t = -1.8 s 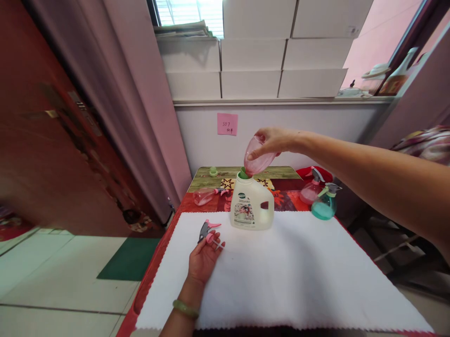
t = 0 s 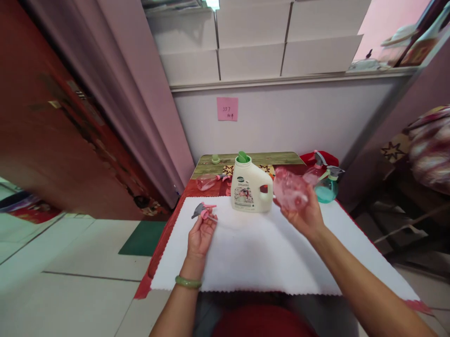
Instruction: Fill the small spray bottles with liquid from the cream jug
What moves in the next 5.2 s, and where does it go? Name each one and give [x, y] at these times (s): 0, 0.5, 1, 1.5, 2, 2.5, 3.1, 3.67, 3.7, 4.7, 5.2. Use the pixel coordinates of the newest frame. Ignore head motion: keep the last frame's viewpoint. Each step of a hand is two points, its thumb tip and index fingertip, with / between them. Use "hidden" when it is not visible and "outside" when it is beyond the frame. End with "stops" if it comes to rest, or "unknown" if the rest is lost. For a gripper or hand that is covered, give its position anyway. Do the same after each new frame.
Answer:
pink translucent spray bottle: [290, 190] [274, 227] [275, 230] [270, 224] [271, 229] [273, 231] [274, 237] [261, 240] [261, 240] [249, 243] [246, 244]
grey and pink spray head: [202, 210] [198, 193] [200, 192] [230, 202] [221, 203] [231, 204] [236, 204] [230, 206] [230, 206] [227, 205] [224, 208]
left hand: [202, 215]/[205, 208] [198, 201]/[202, 193] [200, 200]/[205, 192] [232, 208]/[236, 202] [224, 205]/[226, 201] [237, 211]/[240, 205] [245, 213]/[250, 207] [241, 215]/[245, 211] [241, 214]/[243, 211] [234, 214]/[234, 212] [234, 226]/[230, 218]
right hand: [306, 182]/[284, 184] [288, 222]/[281, 215] [290, 225]/[281, 218] [273, 236]/[280, 214] [264, 243]/[286, 216] [262, 246]/[289, 219] [261, 253]/[293, 229] [268, 247]/[265, 227] [268, 246]/[265, 227] [267, 237]/[244, 241] [251, 241]/[243, 234]

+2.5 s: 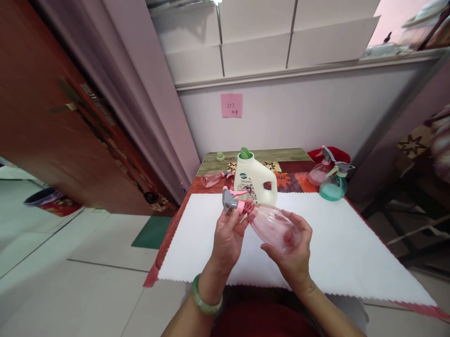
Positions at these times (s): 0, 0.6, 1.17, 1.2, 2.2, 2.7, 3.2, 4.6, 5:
pink translucent spray bottle: [274, 227] [274, 234] [262, 236] [262, 236] [250, 239] [248, 241] [209, 209] hidden [209, 189]
grey and pink spray head: [232, 200] [237, 200] [231, 203] [230, 203] [228, 202] [226, 205] [211, 184] hidden [227, 183]
teal translucent spray bottle: [333, 189] [333, 189] [333, 189] [333, 189] [333, 189] [333, 189] [333, 189] [333, 186] [300, 212]
grey and pale green spray head: [342, 169] [342, 169] [342, 169] [342, 169] [342, 169] [342, 169] [342, 169] [343, 168] [312, 179]
left hand: [237, 207]/[241, 202] [244, 209]/[250, 203] [240, 211]/[245, 208] [241, 210]/[244, 207] [234, 210]/[235, 208] [235, 222]/[232, 214] [216, 209]/[205, 201] unknown
right hand: [262, 243]/[291, 216] [261, 249]/[294, 226] [267, 243]/[266, 224] [267, 243]/[266, 224] [268, 233]/[246, 237] [252, 237]/[245, 231] [258, 244]/[256, 240] [322, 187]/[344, 183] [300, 223]/[303, 199]

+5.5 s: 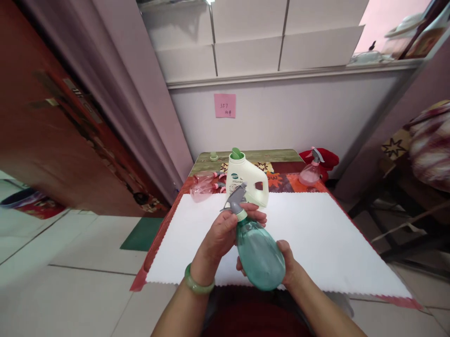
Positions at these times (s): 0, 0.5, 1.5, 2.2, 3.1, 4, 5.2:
teal translucent spray bottle: [260, 255] [249, 249] [255, 238] [251, 247] [269, 178] [254, 151] [235, 141]
grey and pale green spray head: [237, 199] [233, 201] [241, 200] [228, 203] [176, 189] [191, 205] [192, 204]
left hand: [239, 218]/[255, 210] [244, 214]/[246, 210] [246, 212]/[249, 204] [244, 217]/[247, 210] [182, 188]/[186, 186] [196, 210]/[201, 206] [198, 209]/[203, 206]
right hand: [280, 243]/[241, 248] [254, 265]/[244, 229] [245, 256]/[260, 221] [256, 273]/[247, 228] [261, 196]/[272, 172] [262, 166]/[255, 141] [236, 136]/[232, 141]

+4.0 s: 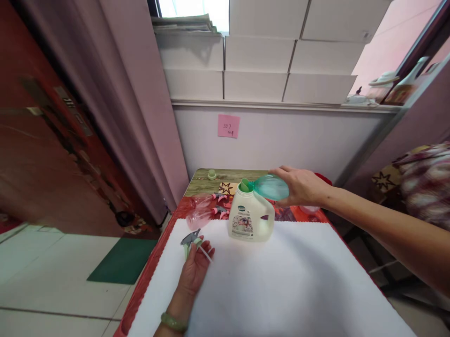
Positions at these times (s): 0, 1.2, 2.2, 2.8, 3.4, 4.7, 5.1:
teal translucent spray bottle: [271, 188] [251, 176] [251, 177] [253, 177] [274, 176] [276, 263] [276, 254]
grey and pale green spray head: [192, 240] [194, 239] [195, 239] [195, 239] [194, 240] [231, 216] [234, 220]
left hand: [195, 242]/[201, 238] [198, 242]/[203, 238] [200, 242]/[204, 238] [200, 242]/[204, 238] [200, 243]/[203, 239] [244, 220]/[242, 213] [246, 224]/[245, 217]
right hand: [276, 203]/[268, 174] [252, 170]/[246, 173] [250, 170]/[246, 174] [255, 170]/[246, 173] [283, 185]/[268, 164] [272, 285]/[279, 249] [272, 271]/[281, 237]

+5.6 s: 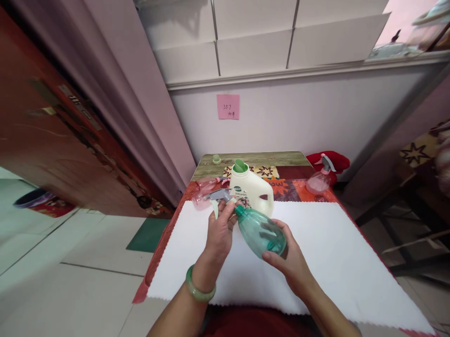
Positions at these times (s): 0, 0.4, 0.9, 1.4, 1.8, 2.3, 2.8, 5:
teal translucent spray bottle: [261, 233] [260, 235] [263, 244] [254, 241] [244, 240] [227, 251] [197, 229] [200, 205]
grey and pale green spray head: [221, 198] [225, 202] [228, 205] [221, 204] [213, 206] [208, 219] [217, 213] [221, 201]
left hand: [234, 201]/[232, 197] [237, 205]/[240, 201] [239, 213]/[245, 206] [231, 209]/[237, 205] [226, 212]/[229, 208] [223, 242]/[223, 234] [203, 237]/[201, 217] [163, 252]/[151, 249]
right hand: [262, 252]/[270, 223] [254, 255]/[272, 224] [280, 227]/[245, 245] [253, 260]/[263, 229] [266, 239]/[244, 238] [236, 253]/[228, 255] [238, 264]/[240, 266] unknown

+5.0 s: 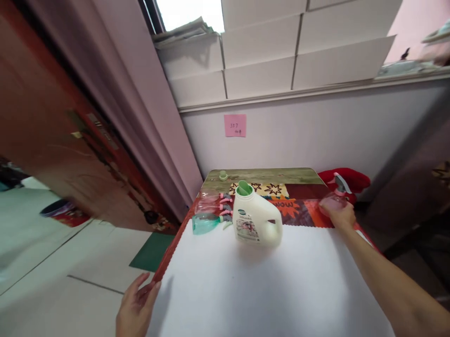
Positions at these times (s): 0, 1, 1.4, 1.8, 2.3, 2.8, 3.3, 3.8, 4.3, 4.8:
pink translucent spray bottle: hidden outside outside outside [247, 327] [247, 330] [248, 318] [254, 311] [296, 261] [273, 198]
grey and pink spray head: hidden outside outside [226, 313] [223, 308] [222, 307] [216, 295] [171, 238] [193, 243] [199, 254]
left hand: [161, 280]/[152, 273] [253, 312]/[275, 306] [246, 308]/[256, 300] [242, 296]/[250, 270] [239, 288]/[247, 264] [238, 289]/[246, 264] [244, 282]/[235, 254] [185, 239]/[196, 226] [198, 239]/[204, 234] [207, 254]/[213, 248]

